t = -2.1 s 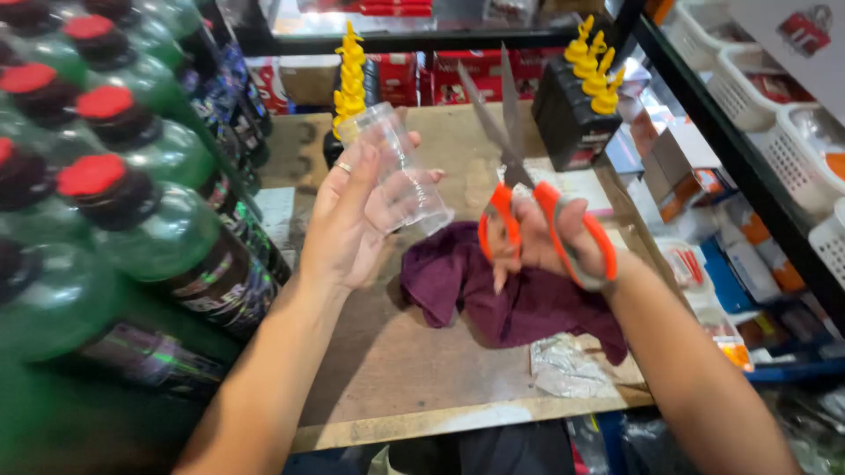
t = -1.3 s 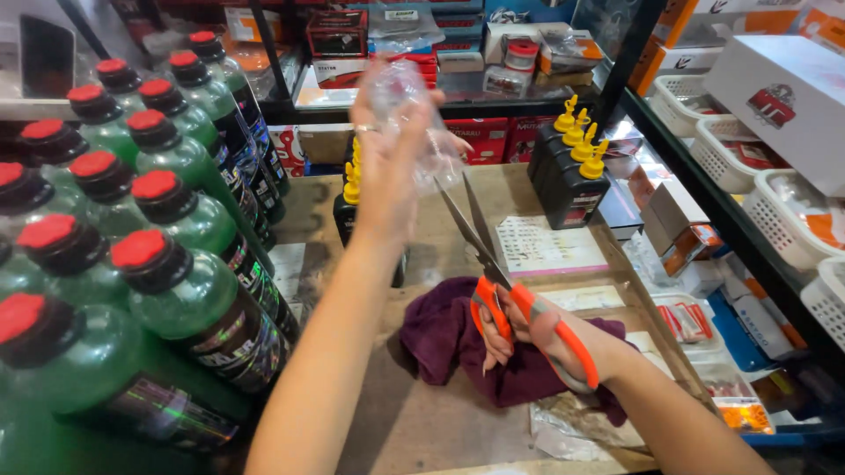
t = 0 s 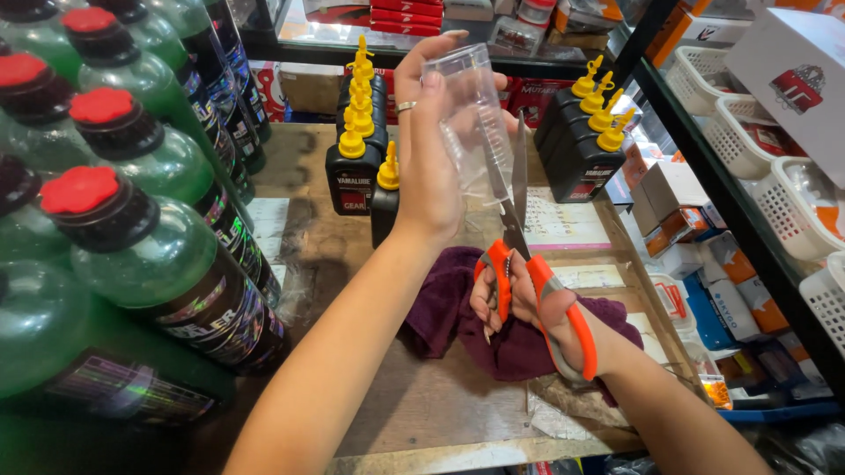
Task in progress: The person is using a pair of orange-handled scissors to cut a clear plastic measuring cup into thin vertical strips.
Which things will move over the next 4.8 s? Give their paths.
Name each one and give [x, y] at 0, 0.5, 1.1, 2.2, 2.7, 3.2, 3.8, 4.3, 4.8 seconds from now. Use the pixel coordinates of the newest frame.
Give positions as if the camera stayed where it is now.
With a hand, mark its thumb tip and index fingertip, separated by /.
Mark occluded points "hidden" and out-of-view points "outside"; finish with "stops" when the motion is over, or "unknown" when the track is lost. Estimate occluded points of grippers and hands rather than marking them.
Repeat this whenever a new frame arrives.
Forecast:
clear plastic cup: [473, 124] [462, 119] [462, 123] [465, 127] [469, 127] [474, 128] [466, 131] [425, 93] [446, 100]
orange-handled scissors: [516, 243] [515, 246] [514, 247] [513, 244] [520, 239] [527, 238] [521, 238] [507, 263] [518, 251]
left hand: [429, 82]/[449, 36] [412, 89]/[429, 46] [414, 96]/[431, 48] [427, 93]/[441, 51] [433, 100]/[442, 54] [441, 105]/[450, 54] [431, 100]/[443, 54] [385, 53]/[383, 12] [440, 60]/[426, 9]
right hand: [545, 274]/[479, 291] [512, 273]/[488, 305] [516, 276]/[482, 293] [559, 299]/[503, 297] [551, 297]/[510, 287] [573, 293]/[519, 289] [522, 287]/[520, 289] [559, 317]/[500, 323] [564, 308]/[500, 298]

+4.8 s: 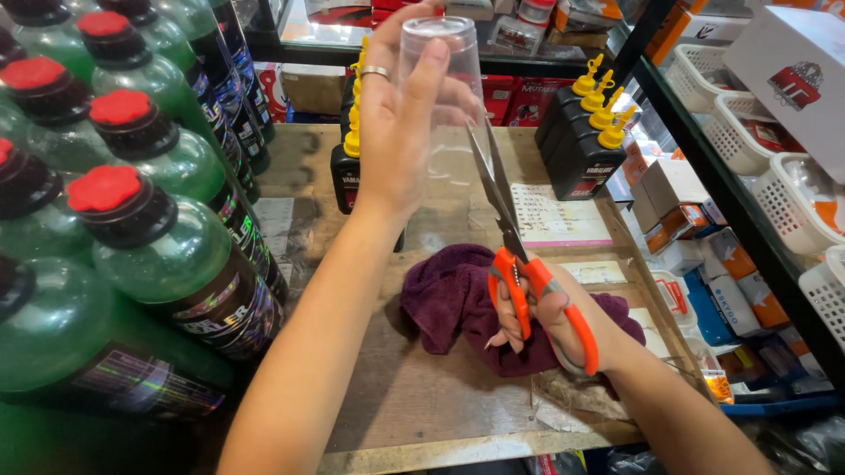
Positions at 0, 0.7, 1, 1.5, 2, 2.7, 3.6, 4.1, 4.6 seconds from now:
clear plastic cup: [444, 99] [455, 92] [479, 82] [483, 120] [478, 118] [469, 108] [494, 128] [499, 128] [501, 126]
orange-handled scissors: [515, 247] [532, 238] [541, 226] [549, 225] [543, 234] [540, 236] [548, 229] stops
left hand: [437, 59]/[423, 9] [417, 61]/[434, 14] [461, 67]/[460, 17] [446, 71]/[481, 19] [458, 65]/[492, 18] [430, 50]/[470, 15] [460, 66]/[504, 38] stops
right hand: [559, 302]/[498, 293] [587, 288]/[514, 292] [590, 264]/[518, 279] [609, 274]/[522, 273] [606, 295]/[520, 285] [602, 289]/[523, 295] [598, 284]/[530, 282] [595, 281]/[529, 281] [584, 277]/[531, 281]

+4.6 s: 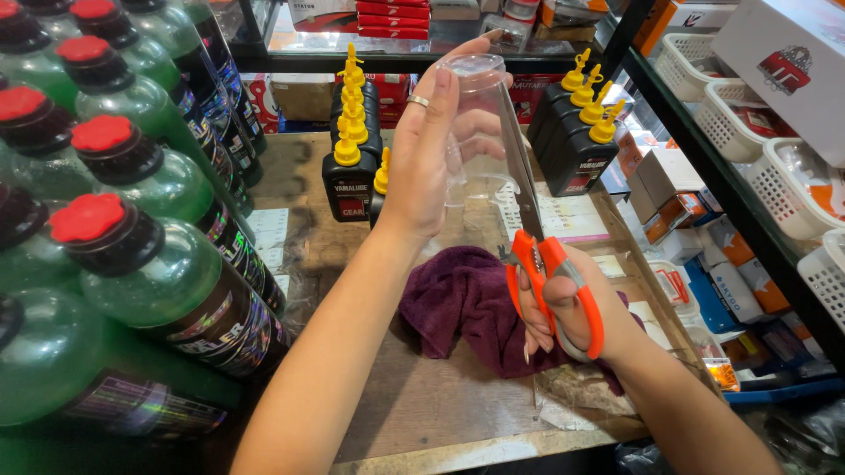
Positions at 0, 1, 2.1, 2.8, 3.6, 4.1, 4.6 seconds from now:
clear plastic cup: [483, 132] [481, 130] [462, 112] [481, 128] [486, 130] [486, 129] [468, 124]
orange-handled scissors: [533, 230] [532, 232] [523, 241] [536, 233] [531, 233] [530, 233] [520, 242]
left hand: [442, 79]/[482, 42] [441, 78]/[481, 42] [429, 68]/[445, 26] [462, 87]/[468, 45] [457, 94]/[472, 58] [454, 92]/[474, 57] [426, 76]/[454, 39]
right hand: [574, 280]/[523, 284] [564, 287]/[524, 290] [568, 278]/[516, 299] [582, 280]/[523, 291] [560, 282]/[523, 285] [554, 283]/[519, 286] [572, 293]/[504, 300]

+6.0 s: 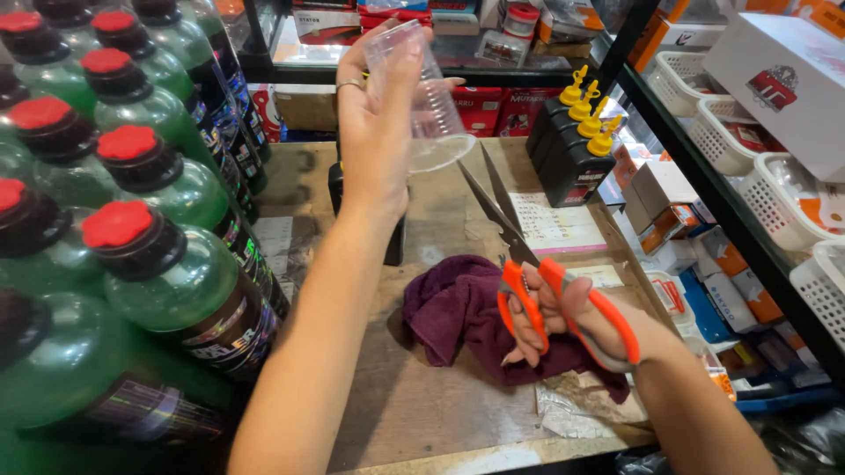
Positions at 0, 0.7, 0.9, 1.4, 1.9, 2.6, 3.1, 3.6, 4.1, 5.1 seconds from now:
clear plastic cup: [419, 96] [475, 128] [476, 127] [474, 127] [470, 119] [485, 130] [507, 143] [503, 141] stops
orange-handled scissors: [523, 255] [518, 258] [515, 260] [509, 257] [517, 252] [531, 246] [541, 243] stops
left hand: [410, 62]/[385, 29] [443, 83]/[454, 38] [447, 88]/[450, 39] [452, 85]/[450, 36] [437, 90]/[439, 41] [466, 99]/[461, 53] [490, 117]/[491, 72] [484, 110]/[491, 68] [488, 113]/[491, 69] [479, 112]/[480, 62]
right hand: [587, 280]/[514, 313] [564, 310]/[498, 310] [560, 313]/[495, 313] [544, 321]/[484, 300] [545, 311]/[506, 304] [569, 288]/[500, 295] [592, 298]/[501, 278] [570, 299]/[525, 293] [574, 301]/[532, 294] [561, 290]/[537, 294]

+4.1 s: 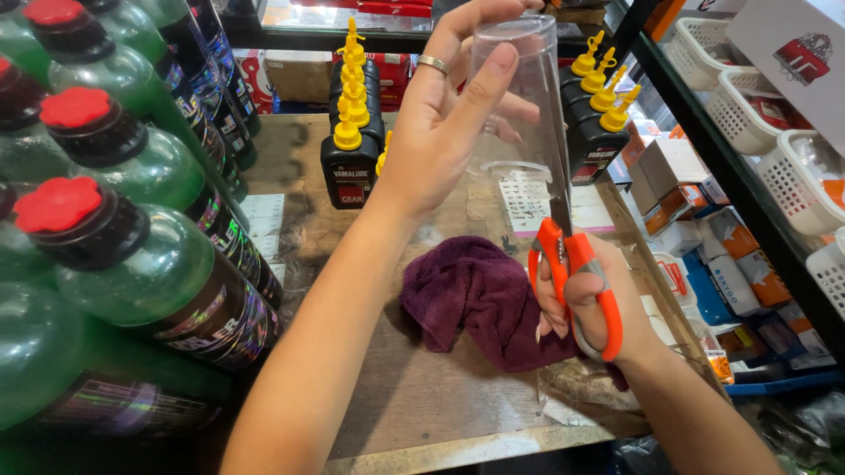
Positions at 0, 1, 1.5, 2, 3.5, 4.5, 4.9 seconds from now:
clear plastic cup: [520, 100] [516, 98] [518, 102] [483, 80] [478, 98] [476, 91] [471, 87]
orange-handled scissors: [561, 220] [561, 218] [564, 219] [554, 225] [523, 234] [525, 231] [528, 229]
left hand: [505, 66]/[511, 12] [494, 65]/[497, 4] [503, 65]/[506, 6] [457, 36]/outside [461, 46]/outside [451, 48]/outside [439, 48]/outside
right hand: [596, 287]/[543, 276] [580, 275]/[548, 276] [580, 279]/[548, 276] [604, 282]/[532, 288] [568, 275]/[494, 282] [571, 292]/[502, 281] [568, 294]/[508, 280]

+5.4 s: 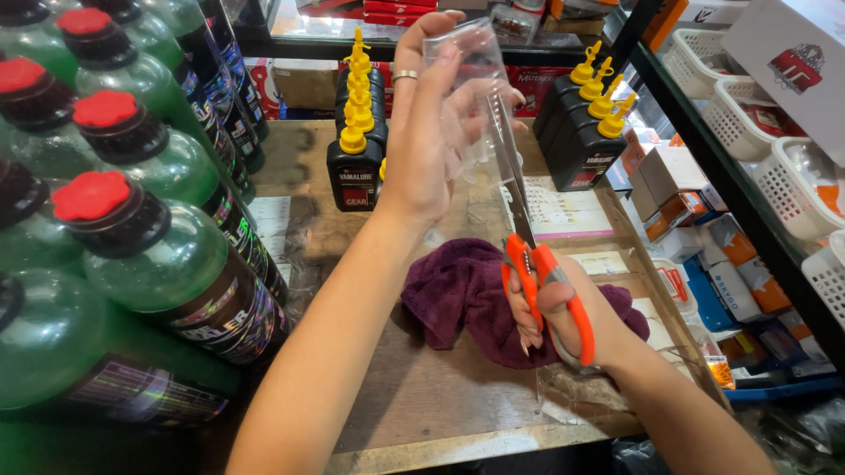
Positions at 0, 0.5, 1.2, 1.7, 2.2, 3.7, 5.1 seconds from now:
clear plastic cup: [471, 98] [502, 113] [507, 114] [511, 120] [512, 120] [434, 86] [472, 99]
orange-handled scissors: [524, 234] [540, 227] [548, 225] [552, 223] [548, 221] [517, 249] [529, 236]
left hand: [446, 61]/[451, 16] [485, 82]/[480, 33] [490, 80]/[498, 23] [500, 89]/[508, 27] [496, 82]/[504, 24] [443, 54]/outside [476, 73]/[452, 8]
right hand: [574, 295]/[517, 293] [587, 271]/[517, 282] [587, 288]/[535, 283] [589, 286]/[539, 279] [550, 269]/[540, 278] [567, 296]/[503, 313] [545, 265]/[509, 294]

